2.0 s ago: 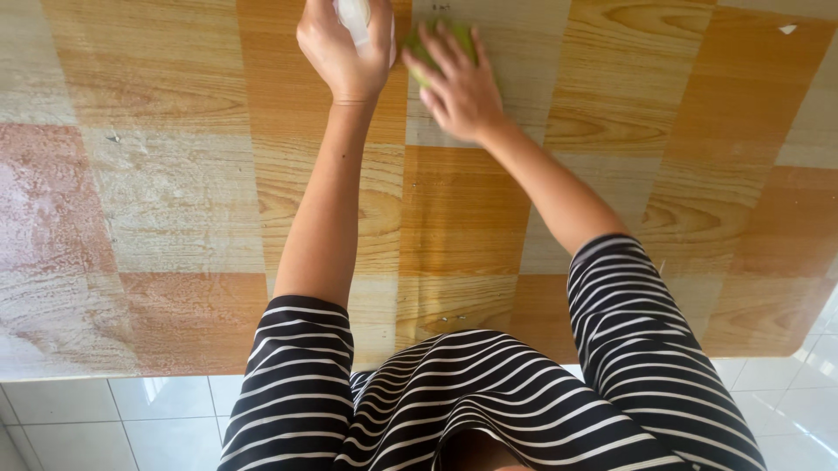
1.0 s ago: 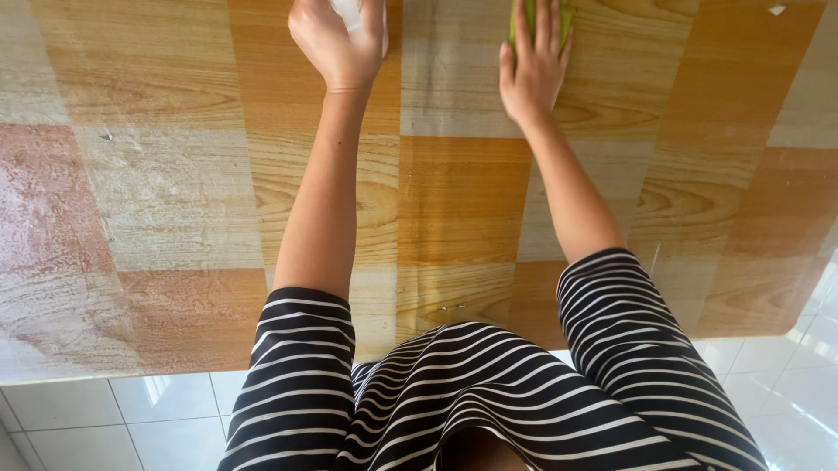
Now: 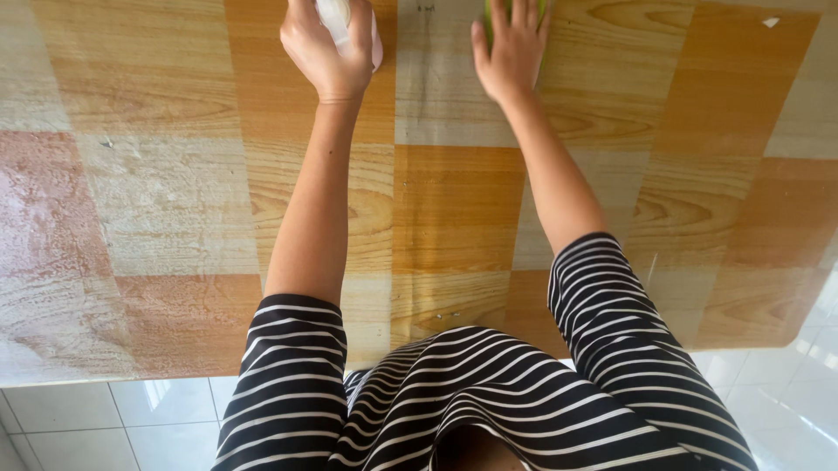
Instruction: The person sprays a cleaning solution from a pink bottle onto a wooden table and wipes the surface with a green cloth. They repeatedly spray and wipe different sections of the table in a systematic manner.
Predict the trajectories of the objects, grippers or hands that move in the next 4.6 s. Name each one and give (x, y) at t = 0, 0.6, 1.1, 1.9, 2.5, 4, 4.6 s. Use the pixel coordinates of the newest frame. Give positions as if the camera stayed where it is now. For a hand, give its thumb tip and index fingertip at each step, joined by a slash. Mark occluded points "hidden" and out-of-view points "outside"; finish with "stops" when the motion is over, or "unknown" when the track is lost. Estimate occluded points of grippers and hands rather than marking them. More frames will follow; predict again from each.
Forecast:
pink spray bottle: (348, 29) (353, 27) (362, 37) (406, 140) (431, 149) (409, 233) (444, 212)
green cloth: (516, 16) (474, 38) (448, 28) (545, 156) (483, 178) (568, 214) (519, 184)
left hand: outside outside outside (407, 119)/(370, 77) (442, 131)/(422, 88) (464, 222)/(462, 189) (454, 204)/(460, 166)
right hand: (474, 23)/outside (444, 68)/(447, 27) (408, 26)/outside (520, 171)/(523, 142) (460, 201)/(459, 170) (540, 220)/(551, 194) (486, 199)/(492, 167)

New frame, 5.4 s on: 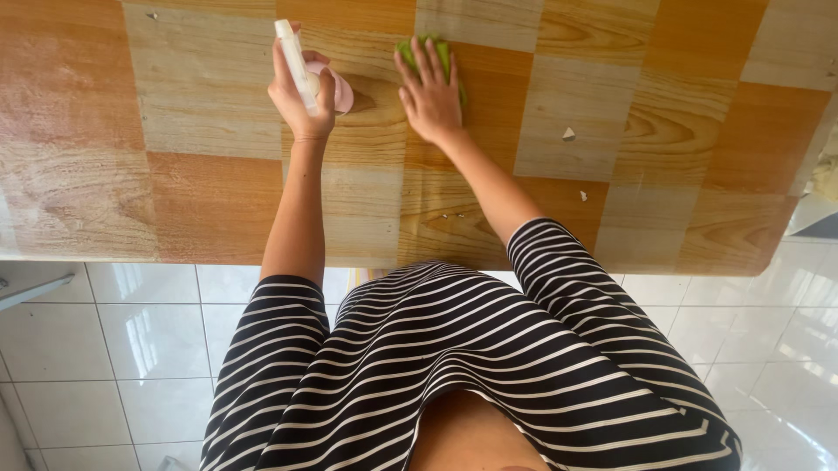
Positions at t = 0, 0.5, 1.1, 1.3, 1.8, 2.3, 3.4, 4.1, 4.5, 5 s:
pink spray bottle: (318, 82) (318, 83) (312, 76) (318, 79) (320, 89) (310, 120) (336, 192) (309, 240) (300, 245) (346, 218)
green cloth: (426, 63) (475, 100) (470, 134) (503, 103) (479, 34) (386, 164) (434, 212) (472, 205) (469, 206) (443, 173)
left hand: (324, 70)/(290, 22) (322, 71)/(286, 28) (310, 55)/(271, 17) (314, 62)/(275, 21) (316, 72)/(268, 39) (312, 105)/(280, 67) (361, 193)/(362, 158) (356, 251)/(364, 228) (351, 251)/(351, 226) (368, 208)/(368, 174)
right hand: (399, 87)/(399, 53) (454, 122)/(450, 92) (451, 161)/(447, 132) (483, 129)/(480, 99) (445, 52)/(454, 16) (368, 191)/(362, 159) (416, 229)/(413, 203) (450, 217)/(453, 192) (443, 216)/(450, 190) (421, 187)/(422, 160)

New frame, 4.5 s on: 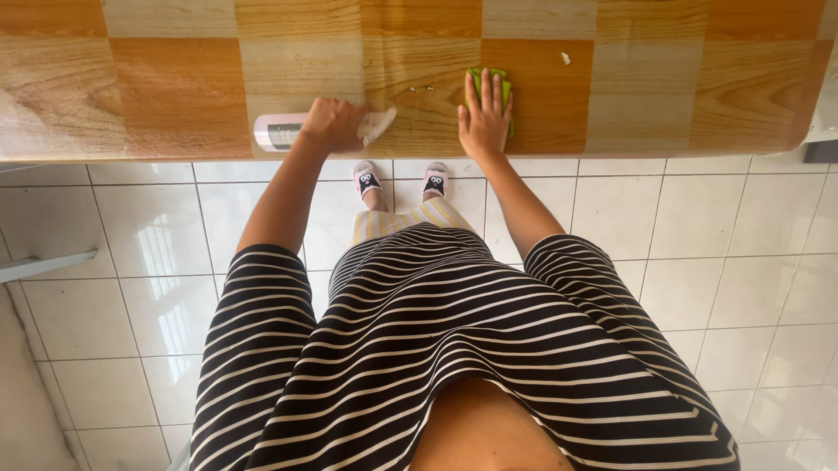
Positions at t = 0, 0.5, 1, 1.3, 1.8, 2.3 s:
pink spray bottle: (312, 131) (354, 83) (332, 57) (332, 55) (339, 65) (345, 71)
green cloth: (490, 96) (461, 57) (431, 93) (446, 29) (423, 115) (506, 84)
left hand: (364, 141)/(364, 115) (378, 75)/(376, 25) (338, 47)/outside (340, 45)/outside (346, 55)/(323, 7) (353, 60)/(331, 13)
right hand: (462, 108)/(469, 77) (438, 75)/(439, 41) (414, 120)/(408, 89) (422, 52)/(421, 18) (407, 138)/(400, 111) (484, 97)/(487, 67)

